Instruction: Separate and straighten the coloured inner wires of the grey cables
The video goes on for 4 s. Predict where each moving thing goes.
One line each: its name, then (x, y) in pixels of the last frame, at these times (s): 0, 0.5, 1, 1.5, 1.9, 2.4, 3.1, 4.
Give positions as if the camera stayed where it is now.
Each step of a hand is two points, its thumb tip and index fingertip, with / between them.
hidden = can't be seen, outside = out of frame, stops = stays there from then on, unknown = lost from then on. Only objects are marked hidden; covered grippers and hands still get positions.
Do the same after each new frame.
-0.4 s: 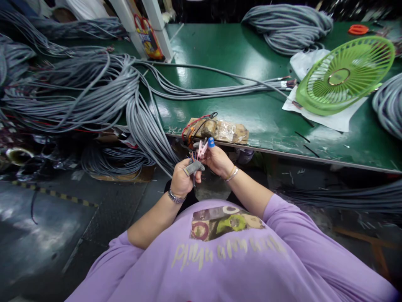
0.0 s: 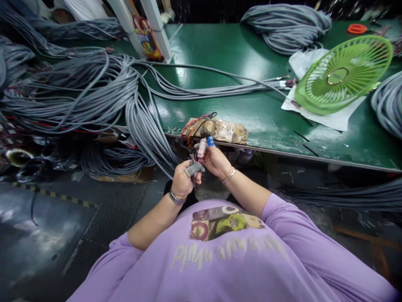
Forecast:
left hand: (200, 164)/(201, 170) (198, 164)/(198, 169) (200, 164)/(200, 169) (198, 168)/(199, 172) (198, 164)/(199, 168) (200, 163)/(200, 167) (191, 164)/(191, 164) (198, 165)/(194, 171)
right hand: (210, 134)/(197, 146) (204, 142)/(199, 149) (207, 136)/(198, 148) (212, 135)/(198, 148) (205, 139)/(200, 147) stops

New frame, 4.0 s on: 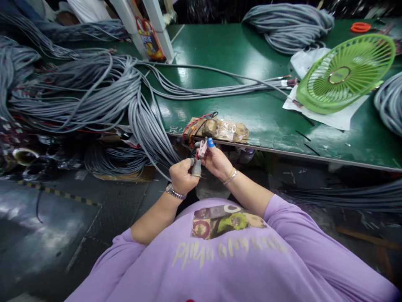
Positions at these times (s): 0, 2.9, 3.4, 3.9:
left hand: (199, 164)/(195, 170) (207, 192)/(204, 183) (176, 140)/(180, 135) (185, 101)/(179, 94)

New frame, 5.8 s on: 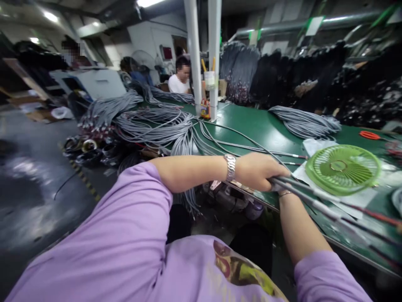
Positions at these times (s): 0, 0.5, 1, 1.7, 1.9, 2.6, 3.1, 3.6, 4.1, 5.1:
grey cable bunch with white labels: (280, 181) (190, 228) (189, 208) (186, 211) (188, 217) (150, 213) (193, 214) (191, 210) (190, 214) (189, 209)
left hand: (267, 184)/(269, 184) (205, 243)/(198, 238) (204, 211)/(205, 220) (201, 217)/(194, 223) (200, 227)/(194, 228) (167, 205)/(175, 206) (207, 219)/(214, 214) (202, 210)/(200, 216) (205, 220)/(201, 222) (203, 207)/(202, 214)

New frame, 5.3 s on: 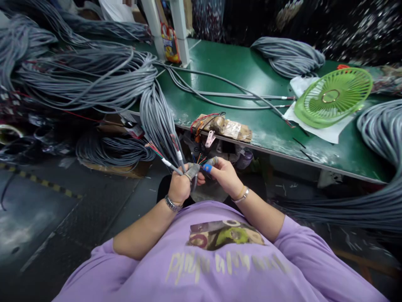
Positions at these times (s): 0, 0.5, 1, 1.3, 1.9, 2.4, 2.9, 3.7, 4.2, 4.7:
grey cable bunch with white labels: (184, 171) (185, 168) (191, 161) stops
left hand: (200, 165)/(200, 171) (201, 162)/(200, 166) (208, 161)/(203, 167) (210, 158)/(204, 164) (210, 157)/(204, 163) (207, 158)/(203, 165) (209, 155)/(205, 161) stops
right hand: (203, 166)/(209, 169) (202, 171)/(207, 173) (219, 140)/(211, 151) (215, 134)/(211, 145) (219, 128)/(207, 139) (214, 132)/(206, 141) (216, 127)/(210, 141) (216, 131)/(207, 139) stops

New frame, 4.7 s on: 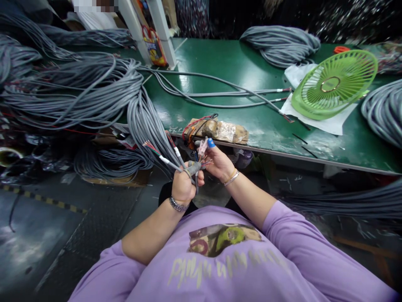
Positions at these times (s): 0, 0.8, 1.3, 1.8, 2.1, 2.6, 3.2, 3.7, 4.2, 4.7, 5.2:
grey cable bunch with white labels: (185, 169) (184, 170) (185, 170) (187, 181) (190, 181) (192, 181) (182, 176) (187, 178) (184, 168) (189, 166) (184, 170)
left hand: (201, 163)/(198, 168) (199, 161)/(197, 167) (200, 162)/(198, 168) (202, 176)/(201, 184) (206, 179)/(203, 187) (207, 178)/(205, 184) (197, 170)/(201, 176) (202, 174)/(202, 181) (200, 161)/(201, 168) (204, 160)/(202, 166) (200, 164)/(201, 171)
right hand: (209, 136)/(202, 146) (207, 135)/(201, 145) (209, 135)/(202, 144) (199, 167)/(202, 169) (197, 169)/(200, 171) (198, 173)/(203, 172) (210, 147)/(208, 157) (200, 169)/(205, 168) (208, 137)/(204, 149) (210, 130)/(203, 146) (207, 137)/(200, 147)

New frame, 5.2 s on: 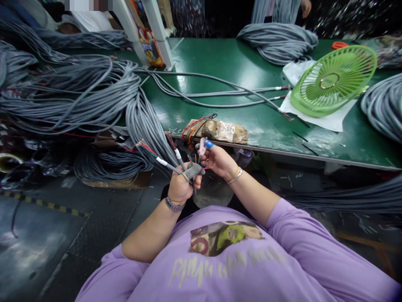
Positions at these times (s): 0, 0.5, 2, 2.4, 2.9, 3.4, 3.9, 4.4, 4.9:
grey cable bunch with white labels: (185, 171) (188, 165) (197, 180) (187, 177) stops
left hand: (200, 165)/(201, 172) (202, 162)/(202, 169) (214, 180)/(211, 183) (202, 172)/(205, 175) (201, 173)/(202, 178) (203, 175)/(204, 182) (202, 173)/(203, 180) (200, 172)/(202, 177) (200, 171)/(200, 176)
right hand: (207, 138)/(200, 148) (210, 137)/(201, 149) (204, 171)/(208, 172) (212, 158)/(217, 167) (201, 170)/(205, 171) (198, 171)/(199, 170) (198, 166)/(203, 170) (201, 168)/(203, 171) (201, 170)/(206, 171)

